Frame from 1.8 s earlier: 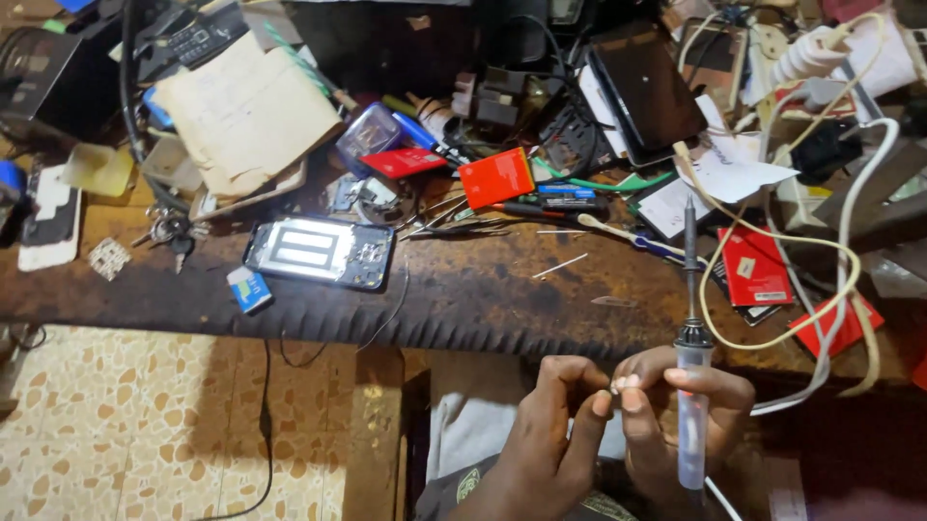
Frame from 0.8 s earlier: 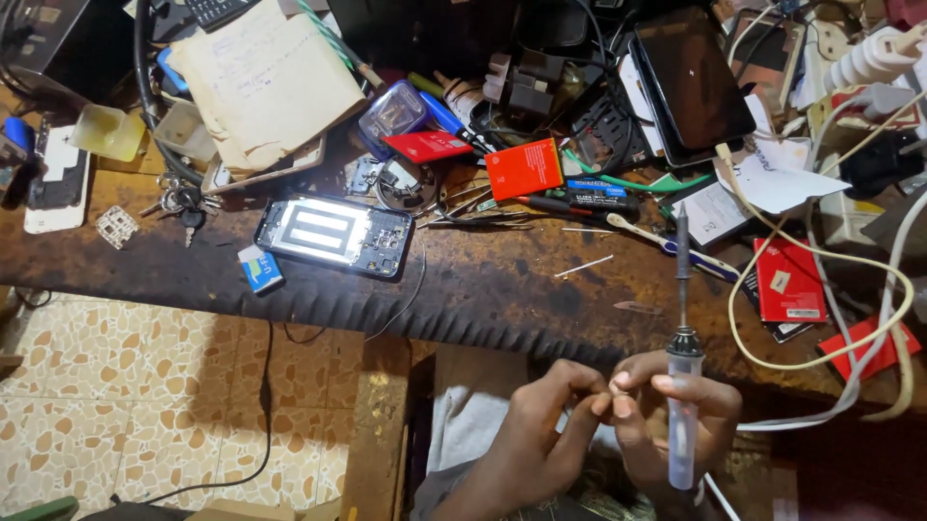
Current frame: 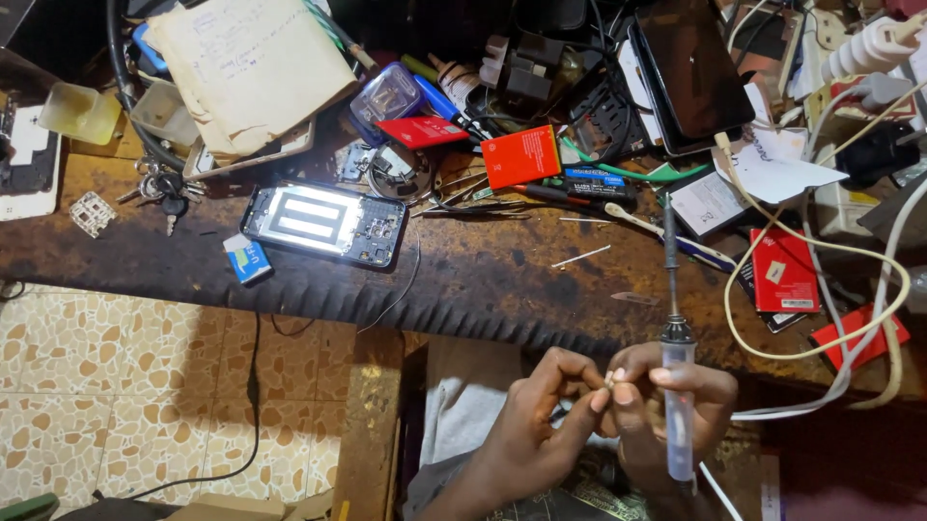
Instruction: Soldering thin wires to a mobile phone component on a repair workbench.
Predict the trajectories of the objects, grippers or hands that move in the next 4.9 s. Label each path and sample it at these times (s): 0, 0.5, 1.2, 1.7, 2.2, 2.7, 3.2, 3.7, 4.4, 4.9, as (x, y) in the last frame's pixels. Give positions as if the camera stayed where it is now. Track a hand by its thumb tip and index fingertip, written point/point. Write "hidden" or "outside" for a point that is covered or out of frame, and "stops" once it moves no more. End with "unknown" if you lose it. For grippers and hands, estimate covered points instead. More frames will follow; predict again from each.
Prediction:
soldering iron with translucent handle: (676, 340) (700, 340) (655, 355) (665, 365) (623, 356) (590, 369) (600, 362) (605, 362) (608, 374) (598, 384)
small black component with red and black wires: (608, 382) (610, 386) (601, 396) hidden hidden hidden hidden (545, 414) (555, 407) (555, 407)
left hand: (606, 393)/(602, 388) (597, 389)/(599, 391) (593, 400)/(595, 393) (583, 412)/(593, 416) (563, 414)/(565, 397) (545, 410)/(515, 430) (539, 399)/(530, 414) (524, 406)/(534, 441) (548, 402)/(544, 424) (545, 395)/(536, 423)
right hand: (625, 386)/(666, 379) (642, 382)/(691, 381) (603, 406)/(640, 395) (608, 421)/(650, 414) (577, 420)/(610, 398) (552, 423)/(578, 404) (555, 407)/(596, 397) (563, 428)/(600, 404) (563, 422)/(591, 414) (551, 417)/(576, 425)

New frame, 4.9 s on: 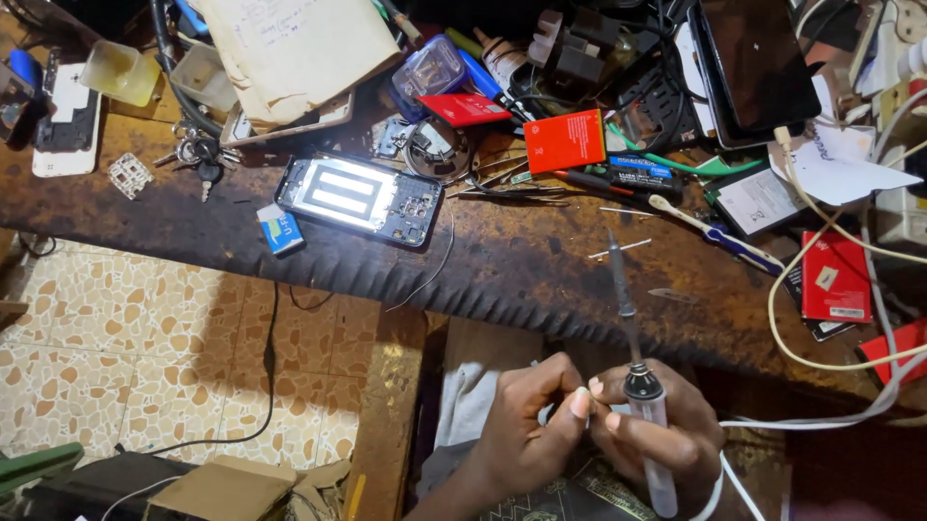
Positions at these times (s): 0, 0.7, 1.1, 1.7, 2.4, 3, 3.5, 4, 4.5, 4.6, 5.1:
soldering iron with translucent handle: (642, 382) (642, 369) (674, 367) (657, 356) (631, 362) (646, 356) (698, 336) (708, 316) (677, 322) (673, 320) (658, 318)
small black component with red and black wires: (594, 402) hidden hidden hidden hidden hidden (611, 397) (636, 375) (630, 382) (628, 380) (620, 373)
left hand: (585, 390)/(571, 417) (591, 382)/(574, 414) (598, 374)/(585, 419) (587, 371)/(576, 397) (579, 388)/(574, 384) (603, 400)/(601, 408) (585, 370)/(619, 375) (626, 390)/(625, 404) (623, 395)/(623, 395) (621, 395)/(624, 390) (604, 388)/(612, 374)
right hand: (588, 412)/(617, 423) (600, 408)/(623, 413) (617, 413)/(660, 414) (621, 408)/(653, 405) (590, 414)/(624, 406) (614, 411)/(653, 405) (650, 384)/(696, 380) (655, 370)/(702, 363) (638, 387)/(684, 365) (639, 387)/(684, 361) (628, 380)/(666, 355)

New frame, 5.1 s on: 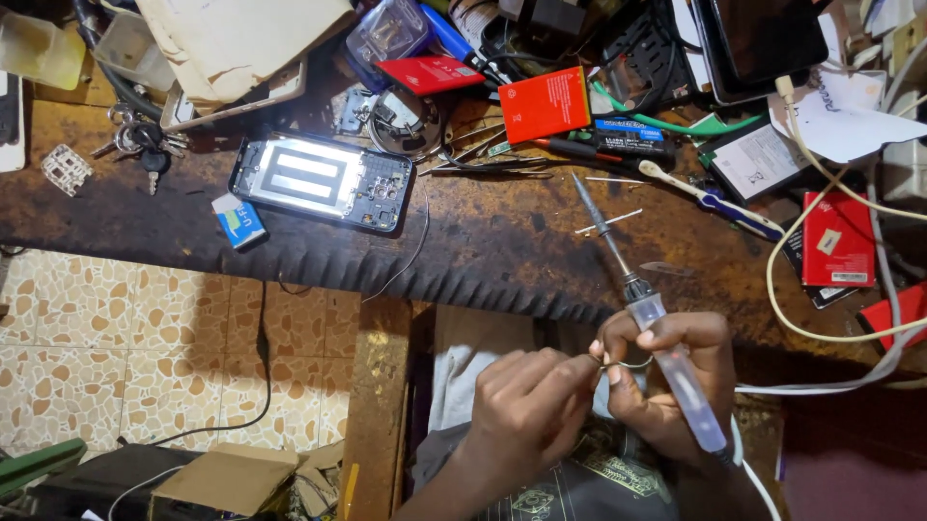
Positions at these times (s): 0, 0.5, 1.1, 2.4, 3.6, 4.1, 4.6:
soldering iron with translucent handle: (643, 304) (632, 313) (617, 303) (628, 295) (617, 297) (620, 297) (610, 311)
small black component with red and black wires: (604, 365) (590, 360) (578, 363) (575, 353) (568, 354) (561, 341) (566, 356)
left hand: (587, 381)/(595, 366) (578, 365)/(577, 359) (569, 365)/(568, 357) (563, 351)/(563, 345) (549, 347)/(553, 353) (550, 344)/(546, 355) (556, 351)/(556, 355)
right hand: (613, 372)/(652, 345) (588, 366)/(631, 349) (587, 360)/(622, 335) (592, 354)/(632, 318) (585, 360)/(620, 328) (569, 376)/(622, 335) (569, 370)/(608, 345)

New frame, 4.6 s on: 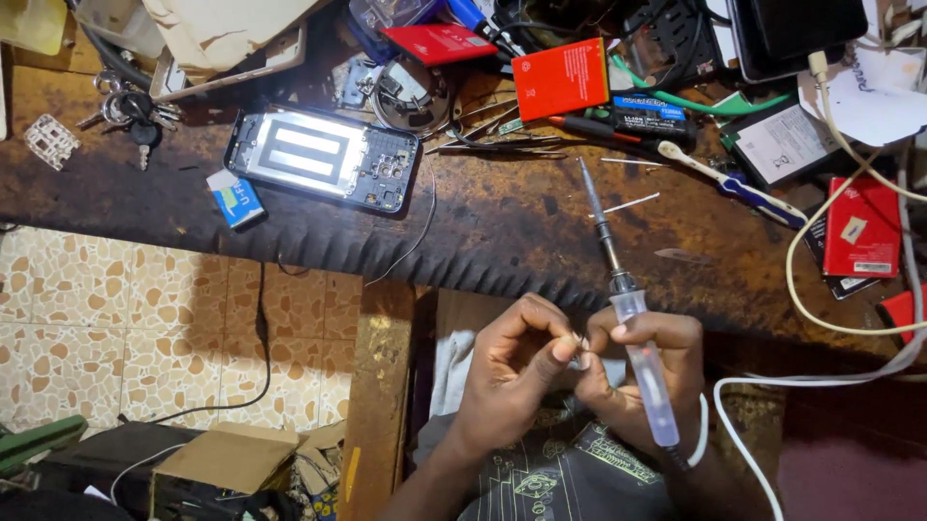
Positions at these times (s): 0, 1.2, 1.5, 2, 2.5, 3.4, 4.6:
soldering iron with translucent handle: (627, 301) (684, 343) (673, 333) (663, 335) (678, 358) (717, 334) (709, 298)
small black component with red and black wires: (581, 347) (589, 378) (600, 364) (594, 370) (608, 388) (612, 379) (584, 366)
left hand: (572, 342)/(570, 347) (581, 370)/(581, 377) (598, 372)/(590, 378) (581, 372)/(592, 367) (595, 391)/(600, 385) (578, 367)/(582, 359) (592, 366)/(600, 361)
right hand: (583, 361)/(624, 336) (611, 377)/(674, 391) (607, 371)/(659, 380) (601, 373)/(647, 380) (620, 392)/(667, 405) (648, 376)/(703, 375) (642, 341)/(701, 336)

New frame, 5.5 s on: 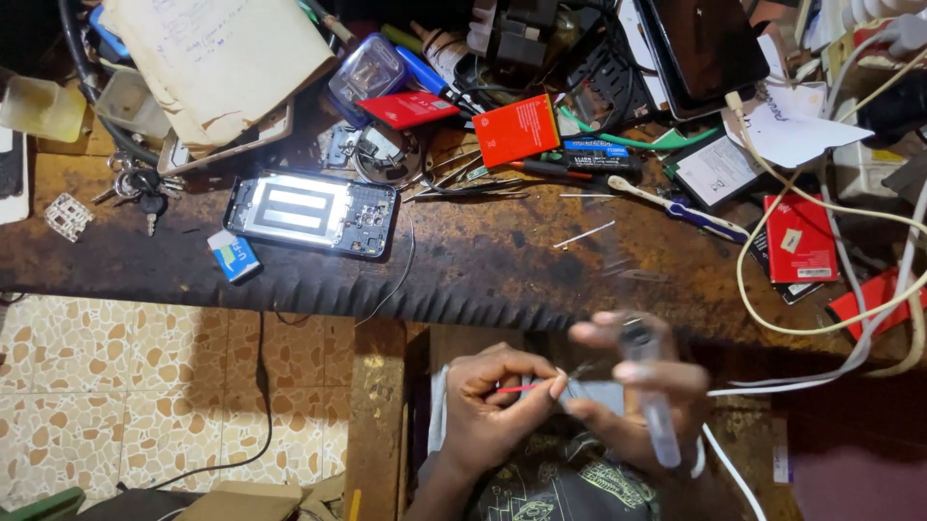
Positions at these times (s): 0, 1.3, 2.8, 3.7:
soldering iron with translucent handle: (639, 344) (647, 327) (800, 341) outside
small black component with red and black wires: (521, 388) (542, 381) hidden (175, 41)
left hand: (562, 377)/(556, 376) (531, 381)/(534, 373) (170, 11)/(175, 17) (422, 189)/(427, 175)
right hand: (581, 404)/(636, 373) (586, 374)/(649, 360) (848, 387)/(813, 359) outside

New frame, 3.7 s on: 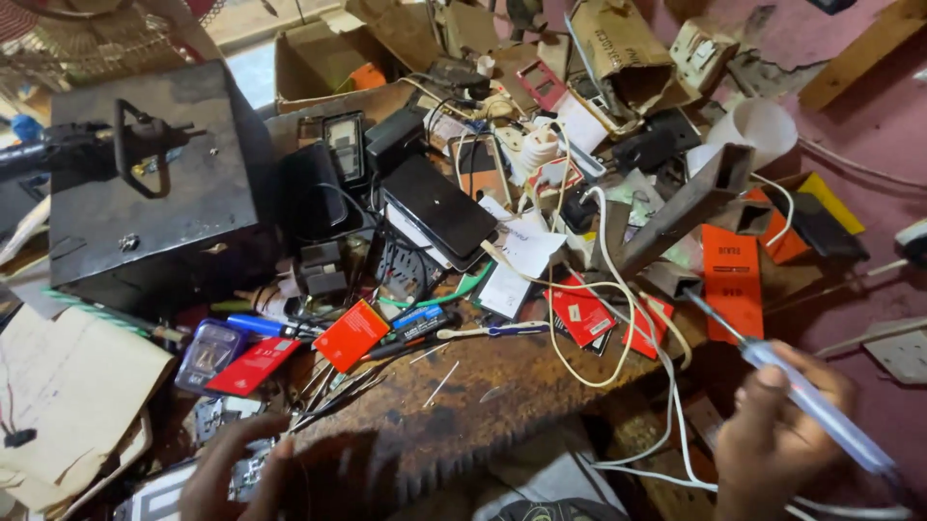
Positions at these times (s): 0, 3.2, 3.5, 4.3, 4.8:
soldering iron with translucent handle: (759, 356) (706, 293) (706, 293) hidden hidden
bundle of thin red, green and white wires: hidden hidden (394, 214) outside (456, 486)

